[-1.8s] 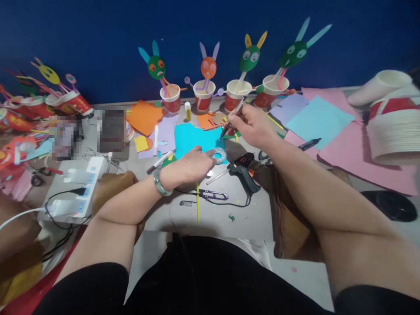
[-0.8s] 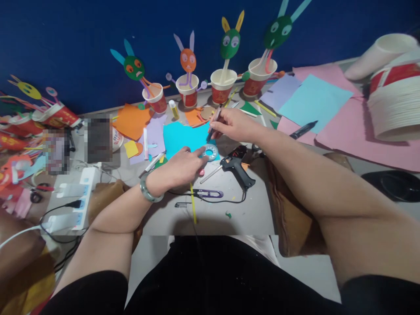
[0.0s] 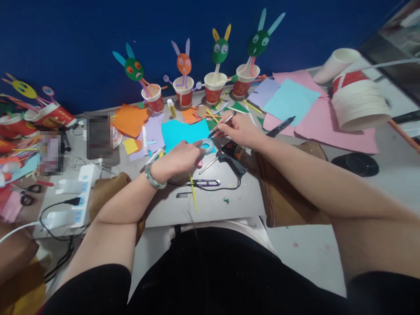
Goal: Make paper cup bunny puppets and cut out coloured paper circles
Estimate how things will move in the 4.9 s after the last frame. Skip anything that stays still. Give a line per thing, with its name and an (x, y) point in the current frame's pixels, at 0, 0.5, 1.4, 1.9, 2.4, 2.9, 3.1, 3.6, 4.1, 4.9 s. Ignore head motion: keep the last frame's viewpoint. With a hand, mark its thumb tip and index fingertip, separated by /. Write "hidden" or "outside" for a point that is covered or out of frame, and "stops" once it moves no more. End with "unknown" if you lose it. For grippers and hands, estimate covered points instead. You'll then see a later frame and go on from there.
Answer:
slim black pen: (222, 125) (227, 136) (224, 151) (232, 135) (229, 139) (236, 135) (235, 123) (194, 119) (183, 130) (197, 122)
right hand: (209, 126)/(218, 128) (217, 136)/(220, 140) (217, 152)/(216, 156) (222, 132)/(225, 137) (221, 139)/(221, 145) (224, 135)/(227, 138) (217, 129)/(227, 126) (190, 120)/(191, 119) (186, 136)/(186, 137) (193, 124)/(193, 122)

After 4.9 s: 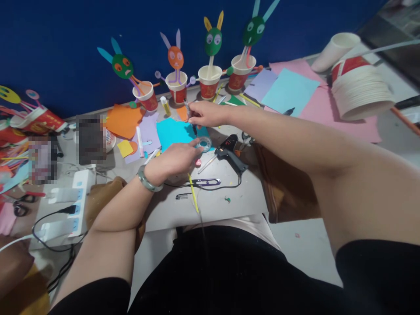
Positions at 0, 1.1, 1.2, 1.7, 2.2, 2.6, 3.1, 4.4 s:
slim black pen: (192, 120) (244, 138) (236, 155) (237, 163) (232, 153) (232, 164) (224, 169) (210, 167)
left hand: (195, 158)/(200, 155) (192, 159)/(199, 143) (192, 158)/(201, 146) (192, 159)/(199, 157) (195, 157)/(199, 151) (192, 144)/(207, 136) (196, 141)/(212, 138) (204, 145)/(210, 140)
right hand: (189, 122)/(188, 120) (222, 140)/(227, 139) (219, 155)/(222, 155) (224, 159)/(223, 162) (225, 148)/(214, 142) (220, 161)/(213, 159) (214, 165)/(210, 167) (202, 163)/(201, 165)

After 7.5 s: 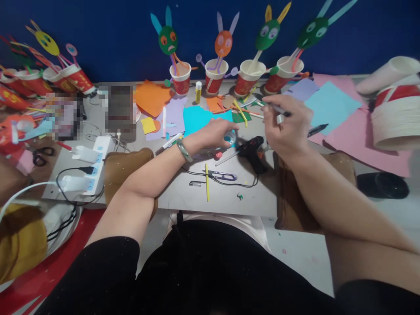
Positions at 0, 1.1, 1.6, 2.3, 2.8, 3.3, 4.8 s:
slim black pen: (272, 109) (267, 124) (268, 124) (311, 94) (310, 101) (301, 105) (282, 114)
left hand: (226, 139)/(238, 130) (167, 119)/(170, 107) (167, 120)/(169, 108) (161, 116)/(169, 108) (163, 119)/(170, 113) (164, 118)/(169, 112) (185, 115)/(185, 117)
right hand: (265, 108)/(258, 102) (266, 125)/(255, 116) (259, 124)/(257, 116) (283, 108)/(290, 86) (278, 106)/(282, 97) (262, 124)/(266, 119) (271, 116)/(274, 115)

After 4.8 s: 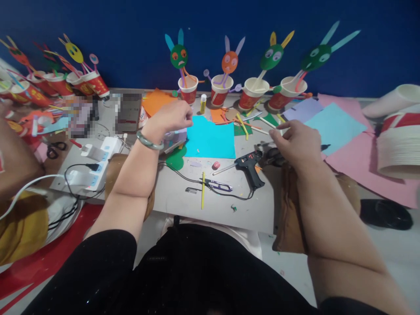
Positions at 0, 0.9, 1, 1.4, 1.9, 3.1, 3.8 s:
turquoise paper sheet: (211, 139) (220, 133) (231, 125) (259, 118) (260, 115) (235, 150) (232, 113)
slim black pen: (282, 130) (273, 141) stops
left hand: (188, 124)/(188, 125) (209, 139)/(212, 141) (210, 124)/(214, 124) (228, 112)/(229, 115) (215, 110)/(225, 124) (217, 133)/(207, 141) (217, 130)/(212, 129)
right hand: (272, 132)/(275, 131) (242, 188)/(242, 190) (247, 187)/(247, 187) (310, 103)/(252, 118) (263, 116)/(268, 112) (257, 131)/(259, 131) (256, 110)/(267, 99)

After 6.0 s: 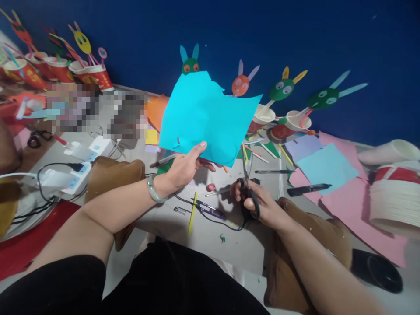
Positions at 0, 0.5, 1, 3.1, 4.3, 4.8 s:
turquoise paper sheet: hidden (214, 126) (215, 130) hidden hidden (222, 152)

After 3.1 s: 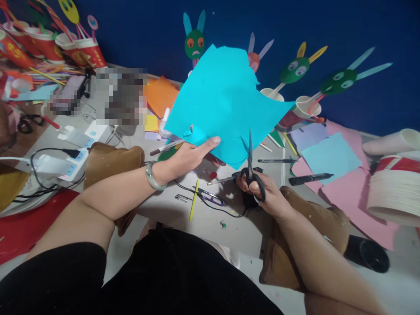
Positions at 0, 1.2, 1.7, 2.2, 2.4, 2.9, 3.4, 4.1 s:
right hand: (250, 183)/(246, 190) (244, 184)/(247, 191) (244, 187)/(246, 193) stops

